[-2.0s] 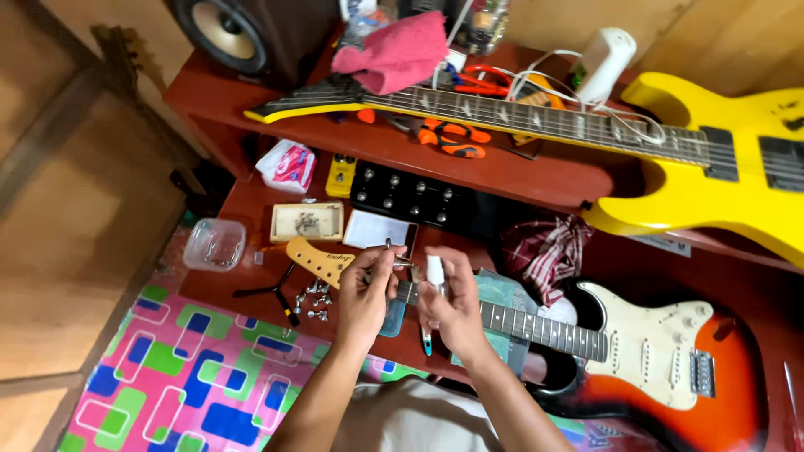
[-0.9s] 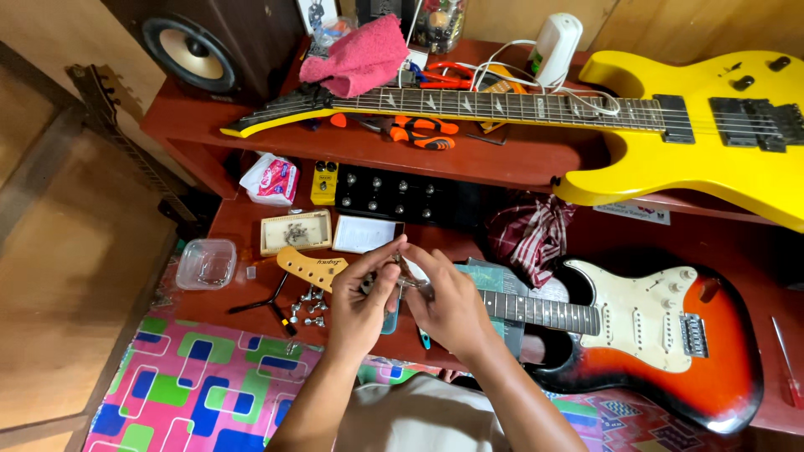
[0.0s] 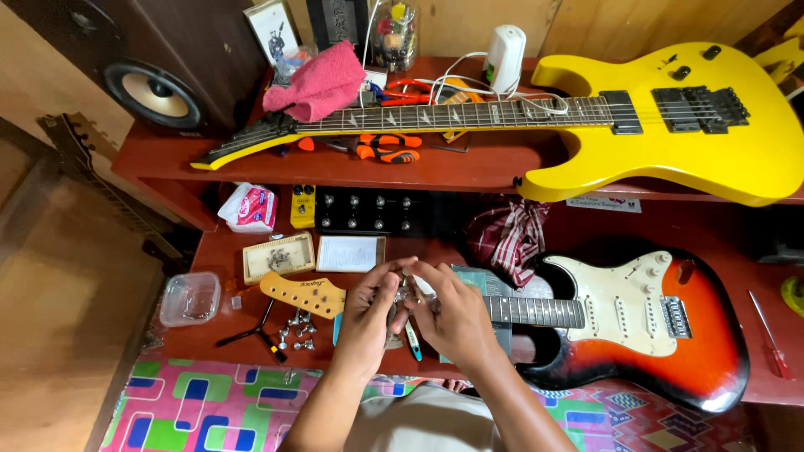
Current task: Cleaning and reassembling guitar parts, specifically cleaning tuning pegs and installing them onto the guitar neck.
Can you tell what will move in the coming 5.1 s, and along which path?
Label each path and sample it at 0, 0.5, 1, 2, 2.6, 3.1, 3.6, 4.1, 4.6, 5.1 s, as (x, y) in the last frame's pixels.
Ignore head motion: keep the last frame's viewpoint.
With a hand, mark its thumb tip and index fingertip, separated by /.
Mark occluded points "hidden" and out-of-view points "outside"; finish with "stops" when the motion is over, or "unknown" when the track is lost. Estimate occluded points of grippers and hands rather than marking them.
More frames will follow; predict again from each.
small white-capped dropper bottle: (425, 288) (418, 280) (430, 272) (429, 285) (420, 283) (427, 245) (415, 251) stops
small grey-brown cleaning rag: hidden (394, 316) (377, 318) hidden hidden (376, 304) (358, 327) (344, 297) (366, 306) (462, 372)
chrome tuning peg: (403, 284) (392, 265) (390, 264) (407, 258) (395, 261) (377, 259) (361, 293) (333, 271) (356, 292) (467, 354)
left hand: (394, 275)/(417, 262) (378, 250)/(394, 257) (392, 272)/(389, 268) (401, 264)/(404, 262) (398, 264)/(400, 257) (368, 257)/(381, 252) (358, 290)/(365, 276) (331, 270)/(348, 255) (350, 297)/(362, 285) (453, 355)/(470, 342)
right hand: (411, 300)/(415, 265) (408, 293)/(409, 254) (417, 283)/(417, 253) (421, 294)/(418, 265) (414, 291)/(411, 264) (419, 253)/(415, 232) (403, 248)/(411, 247) (335, 310)/(346, 291) (357, 320)/(368, 321) (468, 361)/(472, 345)

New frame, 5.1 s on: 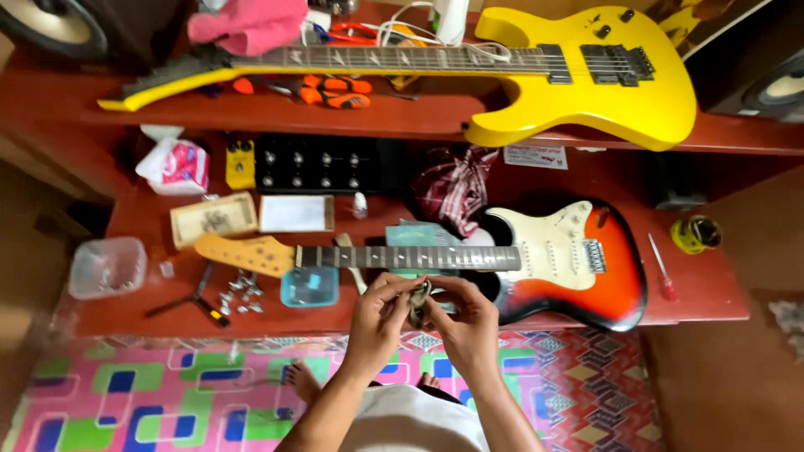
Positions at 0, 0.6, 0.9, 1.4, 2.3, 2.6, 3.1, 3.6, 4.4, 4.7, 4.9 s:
small grey-brown cleaning rag: (418, 308) (494, 346) (470, 358) (384, 357) (308, 305) (312, 306) (360, 293) (380, 297) (328, 282) (333, 274) (300, 270)
chrome tuning peg: (422, 290) (494, 335) (467, 343) hidden hidden hidden hidden hidden hidden (329, 271) (300, 271)
left hand: (409, 291)/(425, 280) (485, 343)/(492, 327) (464, 349)/(464, 338) (363, 358)/(364, 350) (296, 310)/(304, 301) (300, 304)/(307, 299) (361, 306)/(363, 295) (374, 302)/(375, 296) (318, 287)/(321, 274) (335, 283)/(333, 267) (309, 276)/(315, 267)
right hand: (423, 297)/(426, 283) (497, 344)/(494, 336) (475, 350)/(461, 347) (390, 338)/(389, 341) (307, 319)/(316, 306) (300, 328)/(309, 305) (361, 318)/(360, 304) (375, 319)/(382, 279) (343, 292)/(347, 269) (343, 292)/(347, 283) (322, 288)/(313, 280)

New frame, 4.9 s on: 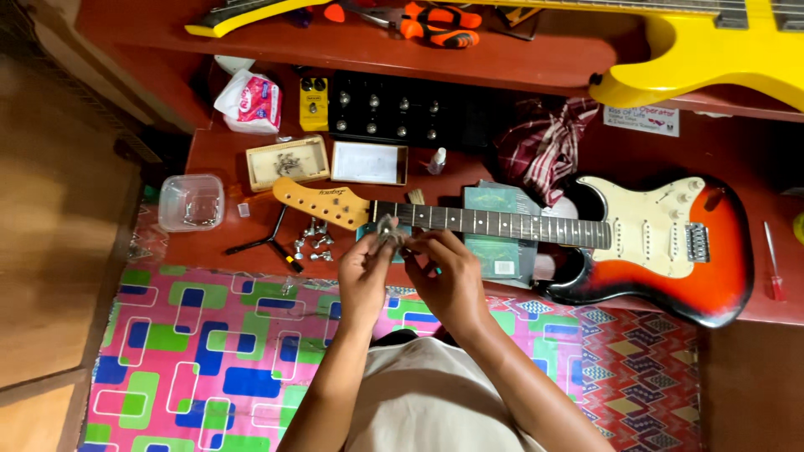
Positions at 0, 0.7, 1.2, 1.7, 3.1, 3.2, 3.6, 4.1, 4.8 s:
small grey-brown cleaning rag: (388, 234) (397, 235) (398, 239) (391, 240) (434, 239) (439, 240) (452, 253) (473, 269) (475, 165)
chrome tuning peg: (388, 235) (402, 242) (400, 246) (382, 237) (452, 238) (457, 240) (481, 252) (512, 266) (526, 284)
left hand: (397, 241)/(404, 232) (395, 248)/(400, 240) (401, 240)/(400, 236) (388, 237)/(388, 248) (453, 251)/(437, 229) (451, 254)/(441, 233) (482, 262)/(469, 246) (501, 278)/(502, 264) (435, 262)/(423, 205)
right hand: (409, 255)/(403, 246) (409, 247)/(415, 233) (404, 258)/(409, 233) (391, 260)/(387, 251) (455, 256)/(454, 243) (455, 258)/(459, 245) (490, 275)/(489, 260) (506, 276)/(507, 267) (519, 288)/(513, 286)

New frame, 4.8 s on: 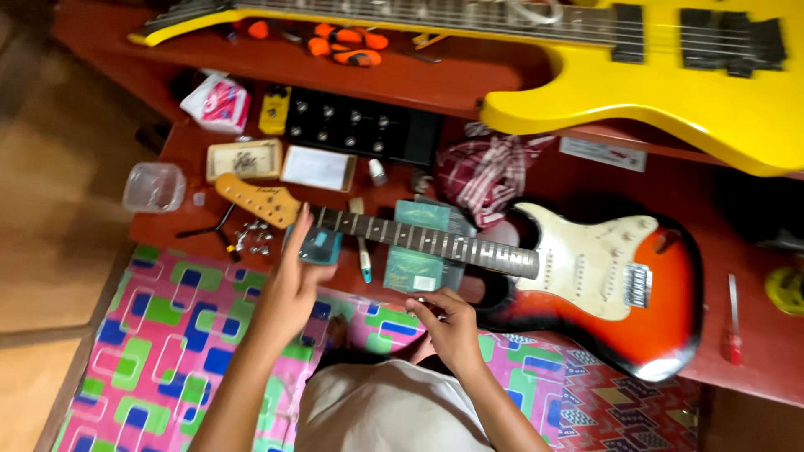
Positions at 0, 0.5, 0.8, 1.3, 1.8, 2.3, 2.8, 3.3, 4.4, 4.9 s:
chrome tuning peg: (418, 300) (297, 273) (293, 250) (289, 244) (275, 246) stops
left hand: (313, 264)/(305, 209) (260, 382)/(279, 386) (221, 370)/(237, 378) (254, 322)/(261, 321) (259, 343)/(275, 302) (254, 278)/(263, 262) (316, 242)/(329, 218) (363, 297)/(369, 279) (378, 281)/(397, 258) (480, 269)/(507, 244)
right hand: (411, 302)/(409, 300) (283, 274)/(282, 272) (278, 256)/(274, 252) (266, 243)/(270, 245) (248, 255)/(254, 260) (280, 267)/(277, 259) (345, 256)/(343, 238) (373, 286)/(378, 278) (410, 314)/(420, 307) (660, 310)/(668, 293)

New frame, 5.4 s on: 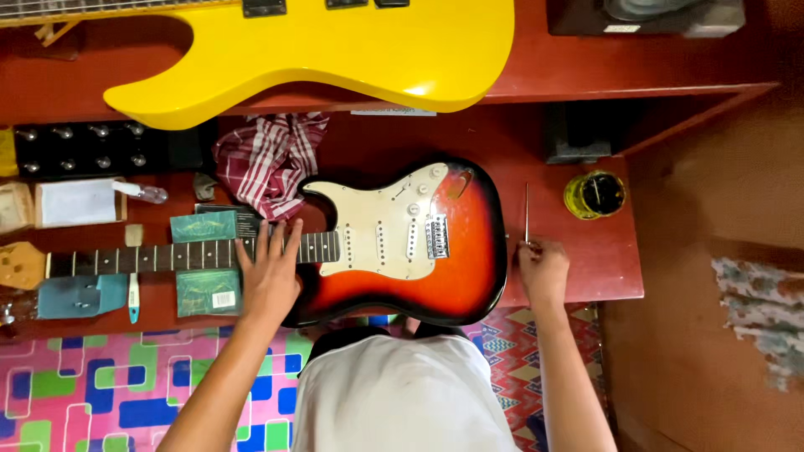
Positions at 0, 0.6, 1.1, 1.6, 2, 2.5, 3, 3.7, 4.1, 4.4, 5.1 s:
red-handled screwdriver: (528, 232) (287, 250) outside outside outside outside stops
chrome tuning peg: (53, 309) (53, 309) (53, 309) (53, 309) (53, 309) (53, 309) (53, 309) (27, 307) (86, 294) stops
chrome tuning peg: (30, 300) (30, 300) (30, 300) (30, 300) (39, 297) (51, 292) (63, 287) (105, 286) (100, 288) (96, 289) (87, 292)
chrome tuning peg: outside outside outside outside outside hidden hidden hidden (3, 305) (45, 300) (18, 310)
left hand: (287, 279)/(299, 223) (292, 264)/(307, 256) outside outside outside outside outside outside (23, 311)/(25, 307) (59, 308)/(63, 304) outside
right hand: (524, 245)/(530, 244) (297, 298)/(293, 277) (31, 421)/(29, 395) outside outside outside (53, 299)/(51, 301) (104, 295)/(108, 300) (70, 320)/(82, 316) (74, 342)/(65, 321) (83, 331)/(81, 326)

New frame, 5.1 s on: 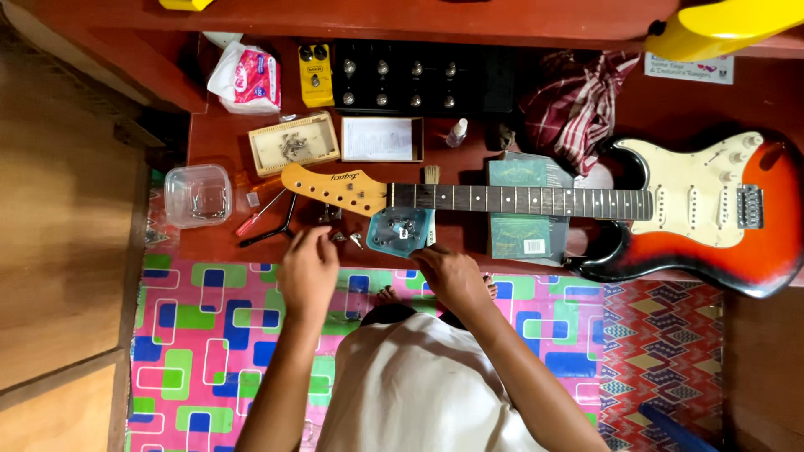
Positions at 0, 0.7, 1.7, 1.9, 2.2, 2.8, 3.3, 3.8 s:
chrome tuning peg: (354, 239) (354, 239) (357, 242) (351, 240) (394, 234) (397, 234) (387, 234) (387, 234)
left hand: (324, 239)/(330, 233) (343, 254)/(339, 244) (331, 241)/(330, 236) (351, 251)/(347, 247) (385, 235)/(379, 231) (393, 242)/(387, 233) (329, 224)/(328, 219) (307, 230)/(309, 226)
right hand: (419, 264)/(413, 259) (418, 268)/(412, 264) (339, 274)/(341, 265) (346, 277)/(350, 258) (395, 254)/(405, 237) (413, 262)/(420, 250) (357, 247)/(351, 237) (362, 257)/(355, 256)

